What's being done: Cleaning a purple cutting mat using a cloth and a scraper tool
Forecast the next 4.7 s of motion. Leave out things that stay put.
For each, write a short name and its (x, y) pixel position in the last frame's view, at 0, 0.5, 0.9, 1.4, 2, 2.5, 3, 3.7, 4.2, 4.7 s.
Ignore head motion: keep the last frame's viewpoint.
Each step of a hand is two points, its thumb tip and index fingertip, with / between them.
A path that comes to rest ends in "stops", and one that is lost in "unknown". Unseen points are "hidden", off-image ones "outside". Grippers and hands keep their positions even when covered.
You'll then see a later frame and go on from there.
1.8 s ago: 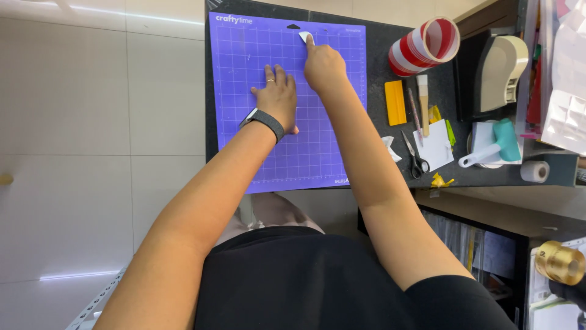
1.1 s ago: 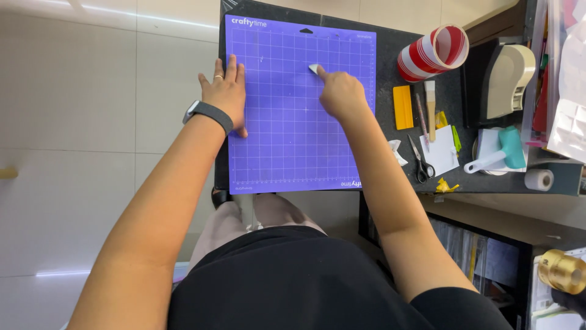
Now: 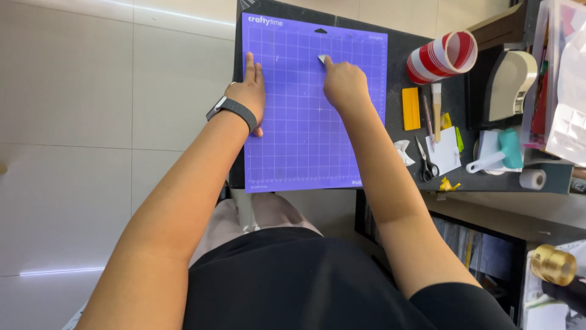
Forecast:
white-handled metal scraper: (324, 60) (315, 50) (316, 50) (314, 65) (313, 56) (303, 98) (302, 69) (300, 76) (296, 83) (294, 115)
right hand: (342, 80)/(326, 57) (329, 74)/(318, 48) (331, 74)/(319, 47) (326, 89)/(318, 69) (335, 73)/(311, 54) (317, 126)/(307, 101) (314, 96)/(306, 70) (311, 105)/(302, 80) (307, 117)/(298, 94) (305, 143)/(295, 117)

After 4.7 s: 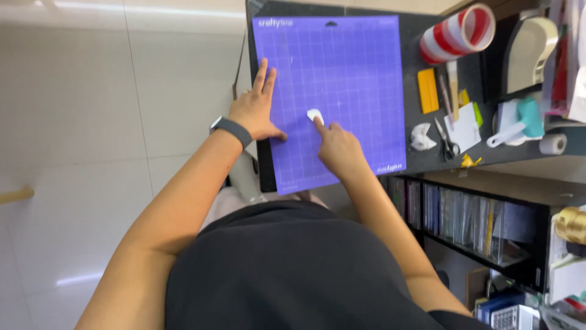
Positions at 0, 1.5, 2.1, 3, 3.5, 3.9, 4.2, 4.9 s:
white-handled metal scraper: (315, 116) (311, 117) (308, 118) (306, 84) (309, 88) (306, 96) (301, 83) (295, 98)
right hand: (328, 141)/(315, 117) (328, 144)/(313, 117) (323, 142)/(311, 120) (318, 108)/(308, 85) (321, 111)/(310, 89) (320, 121)/(308, 98) (314, 108)/(303, 84) (301, 123)/(296, 94)

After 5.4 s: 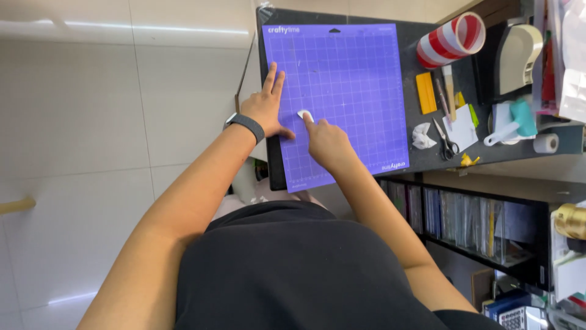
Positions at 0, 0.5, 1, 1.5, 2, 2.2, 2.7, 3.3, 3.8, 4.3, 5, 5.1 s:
white-handled metal scraper: (305, 116) (301, 92) (307, 109) (299, 100) (298, 110) (296, 89) (299, 106) (293, 101) (291, 117) (290, 97) (289, 116) (290, 124)
left hand: (293, 141)/(281, 74) (292, 139)/(280, 71) (293, 141)/(279, 73) (291, 139)/(279, 71) (290, 142)/(277, 72) (290, 140)/(277, 71) (291, 138)/(279, 70) (288, 129)/(269, 57) stops
right hand: (318, 133)/(307, 116) (311, 112)/(301, 89) (321, 126)/(306, 106) (305, 121)/(298, 97) (307, 128)/(298, 108) (305, 108)/(296, 86) (306, 128)/(299, 103) (307, 122)/(296, 102) (307, 142)/(293, 116) (294, 119)/(291, 94) (300, 130)/(287, 112) (304, 148)/(289, 121)

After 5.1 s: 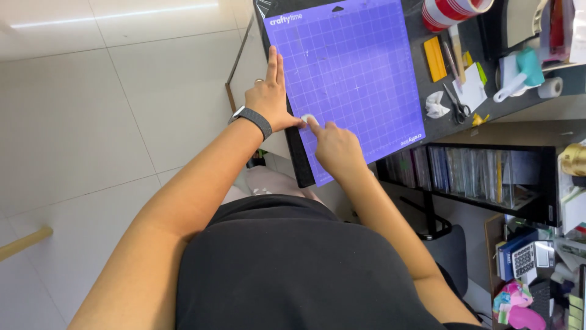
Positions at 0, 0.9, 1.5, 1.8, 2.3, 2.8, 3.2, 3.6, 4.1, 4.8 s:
white-handled metal scraper: (309, 120) (308, 112) (333, 134) (345, 145) (345, 145) (345, 145) (345, 145) (345, 145) (335, 129) (303, 120)
right hand: (330, 143)/(309, 117) (328, 138)/(309, 111) (316, 114)/(310, 109) (307, 104)/(304, 110) (299, 106)/(293, 101) (384, 85)/(385, 83) (430, 111)/(429, 111) (442, 124)/(451, 105) (341, 144)/(337, 124) (324, 140)/(306, 118)

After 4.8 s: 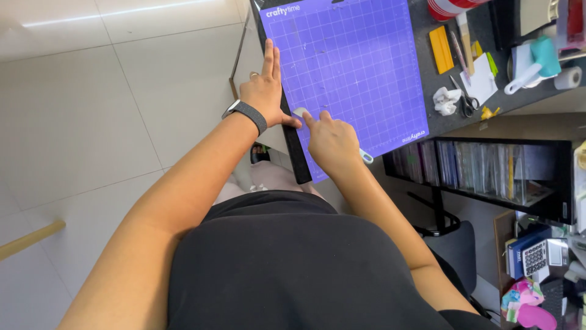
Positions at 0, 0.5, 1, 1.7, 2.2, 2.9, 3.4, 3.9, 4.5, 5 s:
white-handled metal scraper: (302, 115) (302, 111) (294, 91) (295, 90) (286, 66) (298, 72) (299, 72) (306, 82) (307, 64) (306, 62)
right hand: (323, 135)/(305, 113) (322, 136)/(306, 110) (303, 122)/(298, 92) (299, 121)/(298, 90) (301, 100)/(290, 64) (310, 98)/(302, 70) (311, 100)/(302, 69) (323, 112)/(311, 81) (324, 90)/(311, 62) (322, 86)/(309, 60)

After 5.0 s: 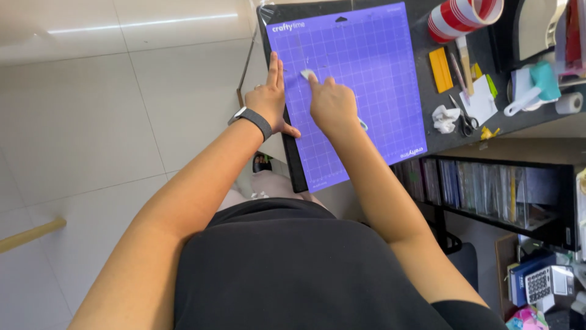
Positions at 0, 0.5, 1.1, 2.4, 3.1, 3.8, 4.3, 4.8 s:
white-handled metal scraper: (309, 75) (309, 76) (307, 61) (306, 60) (298, 50) (294, 43) (290, 50) (285, 54)
right hand: (323, 98)/(312, 73) (325, 100)/(311, 72) (319, 81)/(308, 64) (323, 79)/(309, 62) (314, 74)/(302, 55) (309, 68)/(298, 49) (304, 72)/(293, 53) (298, 74)/(289, 58)

